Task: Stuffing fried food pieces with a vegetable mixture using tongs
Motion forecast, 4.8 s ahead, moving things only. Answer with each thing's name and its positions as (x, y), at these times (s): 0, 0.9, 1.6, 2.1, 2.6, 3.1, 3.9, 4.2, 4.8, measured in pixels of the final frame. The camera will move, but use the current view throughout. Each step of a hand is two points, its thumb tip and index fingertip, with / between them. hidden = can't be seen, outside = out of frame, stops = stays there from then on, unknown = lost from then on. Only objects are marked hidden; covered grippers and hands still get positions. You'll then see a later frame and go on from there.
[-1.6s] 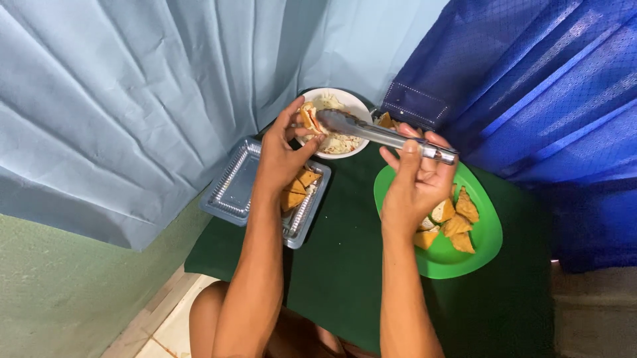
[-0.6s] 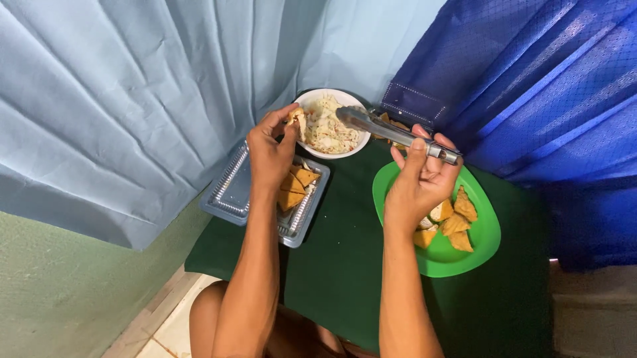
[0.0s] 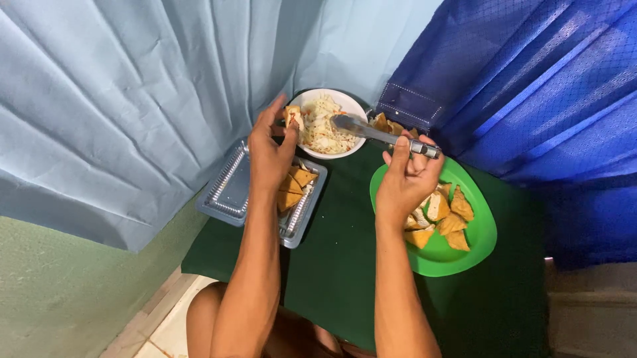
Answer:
fried tofu piece: (294, 117) (305, 123) (309, 122) (309, 122) (309, 121) (311, 123) (309, 122) (307, 122) (313, 124)
left hand: (294, 127)/(285, 97) (317, 141)/(299, 99) (320, 144)/(297, 98) (322, 145)/(299, 97) (324, 145)/(300, 98) (325, 145)/(303, 99) (325, 144)/(303, 100) (324, 144)/(302, 99) (328, 147)/(307, 102)
right hand: (404, 139)/(421, 138) (428, 139)/(445, 136) (403, 140)/(422, 132) (411, 140)/(431, 134) (414, 142)/(433, 136) (415, 144)/(434, 139) (409, 141)/(430, 137) (400, 143)/(422, 137) (421, 143)/(441, 142)

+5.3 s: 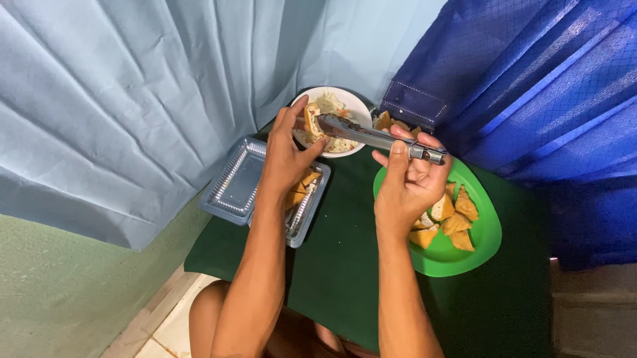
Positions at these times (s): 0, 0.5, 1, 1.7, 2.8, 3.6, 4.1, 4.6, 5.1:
metal tongs: (380, 139) (380, 139) (386, 138) (377, 139) (378, 136) (400, 128) (400, 122) (389, 124) (394, 128)
fried tofu piece: (313, 122) (313, 120) (316, 121) (313, 121) (309, 119) (294, 115) (293, 115) (297, 117) (302, 118)
left hand: (328, 143)/(308, 97) (327, 141)/(307, 97) (327, 140)/(305, 98) (328, 141)/(306, 98) (323, 141)/(300, 98) (311, 130)/(279, 93) (310, 130)/(279, 93) (313, 133)/(283, 96) (318, 137)/(289, 95)
right hand: (403, 141)/(424, 137) (402, 144)/(425, 138) (406, 144)/(430, 140) (395, 145)/(419, 139) (397, 139)/(422, 134) (417, 126)/(437, 127) (419, 123)/(439, 124) (403, 121)/(422, 122) (426, 127)/(446, 126)

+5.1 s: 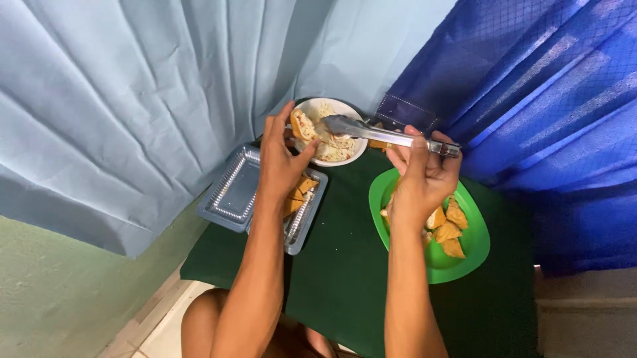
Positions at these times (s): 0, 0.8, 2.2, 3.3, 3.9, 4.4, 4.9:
metal tongs: (391, 137) (375, 137) (396, 138) (395, 140) (404, 137) (365, 136) (377, 137)
fried tofu piece: (302, 125) (304, 127) (308, 126) (314, 132) (297, 122) (287, 117) (288, 118)
left hand: (316, 144)/(290, 104) (321, 146)/(296, 104) (308, 134)/(297, 105) (319, 141)/(307, 119) (303, 131)/(287, 112) (290, 125)/(272, 108) (291, 125)/(273, 107)
right hand: (421, 137)/(439, 137) (401, 139)/(421, 134) (431, 144)/(449, 141) (433, 144)/(446, 142) (436, 142)/(452, 143) (375, 138)/(387, 134) (396, 139)/(416, 137)

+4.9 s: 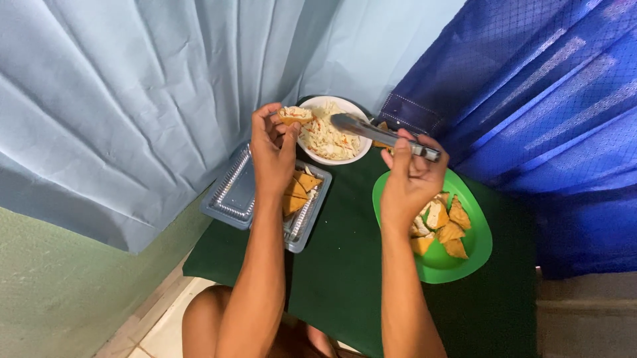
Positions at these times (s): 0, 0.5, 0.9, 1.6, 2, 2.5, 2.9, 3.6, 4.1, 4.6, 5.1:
metal tongs: (384, 137) (377, 133) (391, 134) (383, 136) (390, 135) (383, 136) (395, 134) (384, 139) (403, 136) (380, 135) (379, 139)
fried tofu piece: (295, 116) (297, 116) (298, 118) (300, 120) (300, 120) (299, 120) (299, 120) (300, 120) (303, 120) (308, 122) (308, 126)
left hand: (297, 124)/(280, 106) (299, 124)/(282, 106) (299, 126)/(283, 107) (300, 127)/(285, 109) (301, 127)/(286, 109) (301, 128)/(285, 110) (300, 128)/(285, 109) (300, 127)/(286, 106) (302, 129)/(289, 107) (307, 135)/(296, 111) (309, 137)/(301, 110)
right hand: (404, 139)/(424, 138) (389, 135)/(407, 134) (409, 137)/(428, 138) (392, 139)/(411, 135) (398, 139)/(417, 135) (395, 140)/(413, 133) (415, 140)/(432, 136) (402, 142)/(423, 139) (430, 143)/(448, 143) (417, 142)/(429, 141) (417, 142)/(429, 142)

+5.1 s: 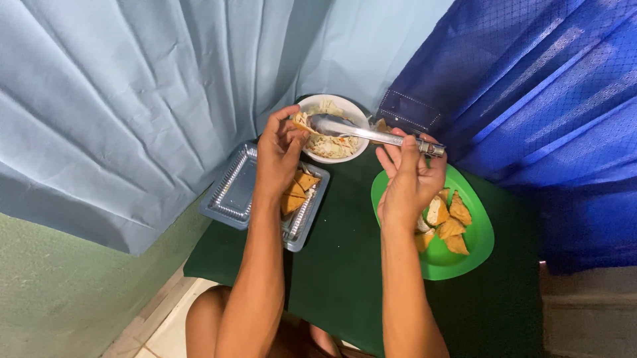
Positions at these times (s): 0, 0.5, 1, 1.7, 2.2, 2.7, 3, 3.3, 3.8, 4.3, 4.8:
metal tongs: (376, 135) (383, 138) (397, 131) (384, 131) (364, 117) (381, 109) (373, 104) (372, 106) (357, 116) (348, 98) (360, 100)
fried tofu piece: (305, 124) (310, 127) (294, 114) (288, 112) (292, 114) stops
left hand: (306, 135)/(297, 109) (315, 137)/(308, 111) (295, 125)/(280, 101) (289, 121)/(274, 101) (290, 125)/(277, 103) stops
right hand: (414, 137)/(426, 137) (421, 138)/(432, 141) (431, 136)/(447, 138) (402, 130)/(428, 128) (385, 109)/(405, 102) (395, 107)/(422, 91) (391, 95)/(405, 85) (391, 94)/(400, 82) (362, 118)/(372, 96) (357, 90)/(370, 68) (366, 92)/(375, 75)

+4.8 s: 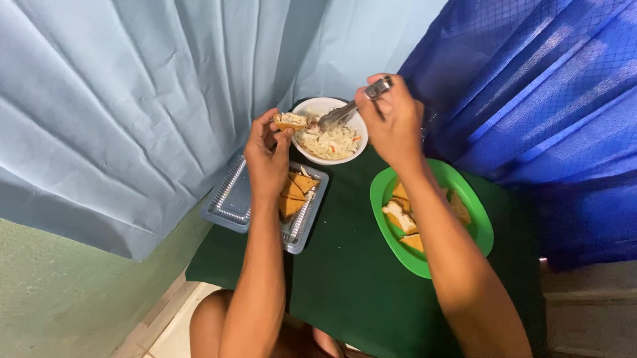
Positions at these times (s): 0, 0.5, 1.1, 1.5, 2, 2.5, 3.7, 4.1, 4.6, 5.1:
metal tongs: (353, 104) (366, 121) (392, 125) (394, 133) (389, 137) (390, 134) (378, 139) (379, 137) (374, 138) (384, 134)
fried tofu piece: (290, 121) (290, 121) (289, 121) (289, 122) (295, 125) (299, 128) (305, 133) (307, 133) (306, 132) (301, 128)
left hand: (290, 131)/(276, 112) (290, 132)/(276, 111) (290, 131)/(276, 110) (291, 132)/(277, 113) (296, 134)/(283, 113) (298, 138)/(287, 111) (305, 142)/(299, 114) (307, 143)/(298, 116) (309, 143)/(298, 118) (302, 139)/(290, 116)
right hand: (360, 97)/(368, 80) (368, 117)/(381, 101) (414, 125)/(432, 124) (414, 135)/(432, 131) (404, 140)/(420, 137) (428, 139)/(439, 138) (412, 140)/(425, 138) (417, 140)/(431, 137) (415, 140)/(420, 141) (423, 140)/(427, 144)

